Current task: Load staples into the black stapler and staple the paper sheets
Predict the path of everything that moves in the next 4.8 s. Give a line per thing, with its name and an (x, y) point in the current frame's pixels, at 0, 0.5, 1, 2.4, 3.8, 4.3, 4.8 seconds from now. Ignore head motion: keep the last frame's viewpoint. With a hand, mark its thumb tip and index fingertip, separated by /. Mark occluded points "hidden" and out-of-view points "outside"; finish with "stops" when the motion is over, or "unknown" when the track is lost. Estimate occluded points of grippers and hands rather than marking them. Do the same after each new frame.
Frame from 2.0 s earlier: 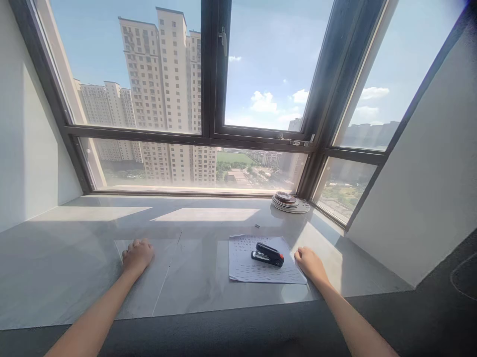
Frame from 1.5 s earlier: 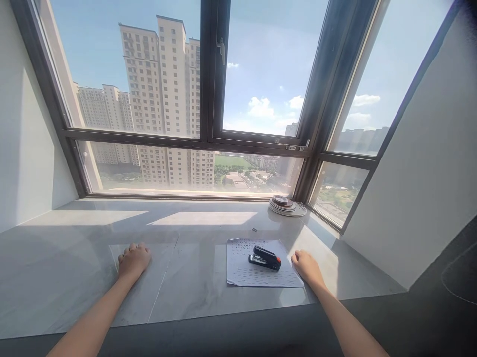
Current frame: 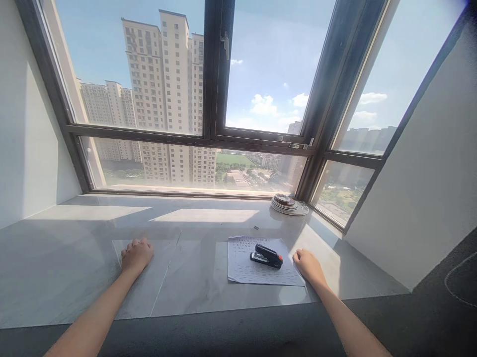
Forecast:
black stapler with orange button: (267, 257) (267, 257) (267, 257) (267, 257) (268, 257) (230, 258) (196, 258)
stack of handwritten paper sheets: (263, 262) (263, 262) (263, 262) (263, 262) (262, 264) (222, 263) (186, 266)
right hand: (296, 254)/(297, 261) (296, 254)/(297, 262) (297, 254)/(297, 262) (296, 254)/(299, 263) (249, 239)/(249, 231) (212, 239)/(215, 227) (183, 242)/(180, 234)

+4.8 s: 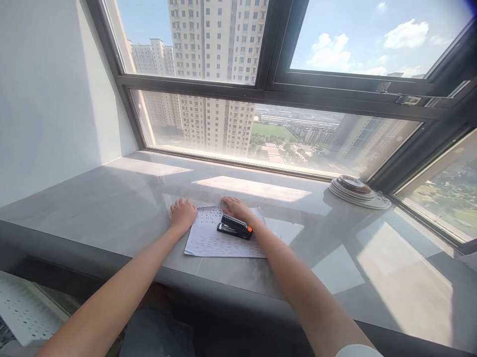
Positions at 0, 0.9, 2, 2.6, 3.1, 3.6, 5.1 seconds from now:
black stapler with orange button: (236, 227) (235, 227) (288, 247) (286, 246) (286, 246) (284, 243) (332, 242)
stack of handwritten paper sheets: (227, 233) (226, 233) (280, 252) stops
left hand: (192, 205)/(191, 206) (191, 205)/(190, 207) (191, 205)/(190, 206) (191, 204)/(190, 206) (191, 204)/(190, 205) (191, 204)/(190, 205) (291, 232)/(297, 229)
right hand: (224, 209)/(220, 200) (223, 208)/(223, 199) (275, 222)/(273, 220) (274, 221)/(273, 219) (280, 217)/(277, 215) (290, 255)/(285, 237) (344, 241)/(346, 243)

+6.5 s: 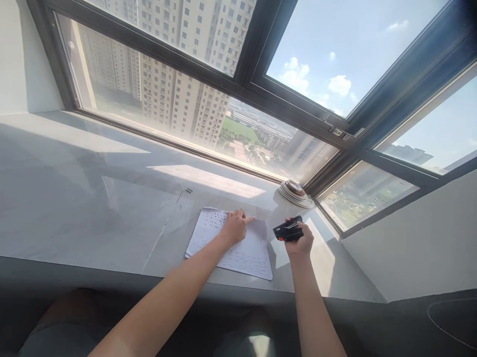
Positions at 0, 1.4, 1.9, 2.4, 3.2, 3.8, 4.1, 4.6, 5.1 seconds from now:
black stapler with orange button: (288, 230) (271, 238) (278, 236) (261, 234) (235, 231) stops
left hand: (241, 225)/(256, 217) (242, 226)/(256, 216) (242, 225)/(254, 215) (221, 214)/(226, 201) (213, 228)/(223, 220) (213, 230)/(225, 221) (211, 224)/(221, 218) (214, 218)/(221, 218) (211, 209)/(220, 214)
right hand: (297, 222)/(296, 219) (264, 236)/(268, 232) (269, 231)/(266, 225) unknown

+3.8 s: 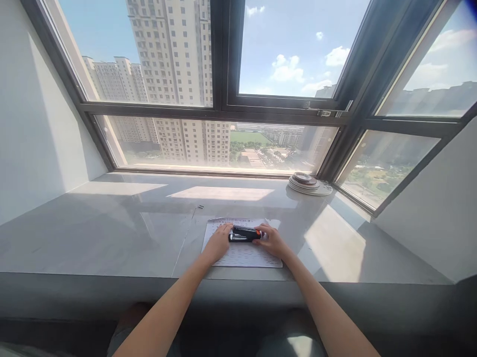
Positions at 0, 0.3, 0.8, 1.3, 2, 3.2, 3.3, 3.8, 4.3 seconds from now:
left hand: (225, 237)/(235, 226) (222, 231)/(231, 225) (222, 226)/(229, 224) (217, 218)/(228, 221) (219, 218)/(229, 220) (223, 226)/(220, 218) (223, 227)/(220, 218) (225, 230)/(229, 225) (222, 230)/(226, 225)
right hand: (253, 240)/(252, 233) (260, 231)/(255, 232) (259, 231)/(255, 232) (257, 233)/(253, 231) (260, 239)/(256, 230) (253, 237)/(254, 231) (252, 238)/(253, 232) (237, 237)/(236, 231) (228, 235)/(230, 234)

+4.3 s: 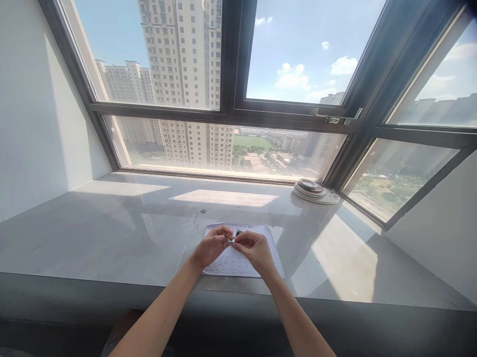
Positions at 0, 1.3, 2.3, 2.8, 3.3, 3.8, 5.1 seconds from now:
small silver staple strip: (203, 211) (203, 211) (203, 211) (204, 215) (202, 219) (205, 212) (219, 225)
small silver staple strip: (232, 240) (282, 217) stops
left hand: (226, 237)/(230, 232) (219, 225)/(221, 227) (206, 215)/(209, 209) (205, 215)/(209, 215) (203, 219)/(208, 216) (207, 214)/(211, 212) (224, 229)/(227, 223)
right hand: (232, 244)/(234, 242) (284, 219)/(282, 218) (287, 240)/(286, 244) stops

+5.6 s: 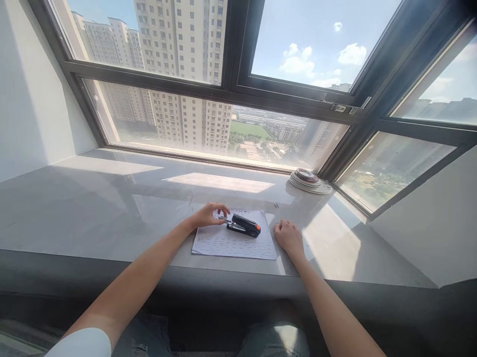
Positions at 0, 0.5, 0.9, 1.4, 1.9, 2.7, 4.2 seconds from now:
left hand: (226, 222)/(230, 215) (227, 223)/(231, 217) (227, 224)/(230, 217) (226, 223)/(228, 221) (227, 223)/(228, 221) (217, 221)/(221, 218) (231, 223)/(234, 213)
right hand: (280, 225)/(280, 229) (280, 225)/(280, 229) (279, 225)/(279, 229) (279, 225)/(279, 228) (279, 225)/(279, 229) (279, 224)/(279, 229) (242, 226)/(241, 219)

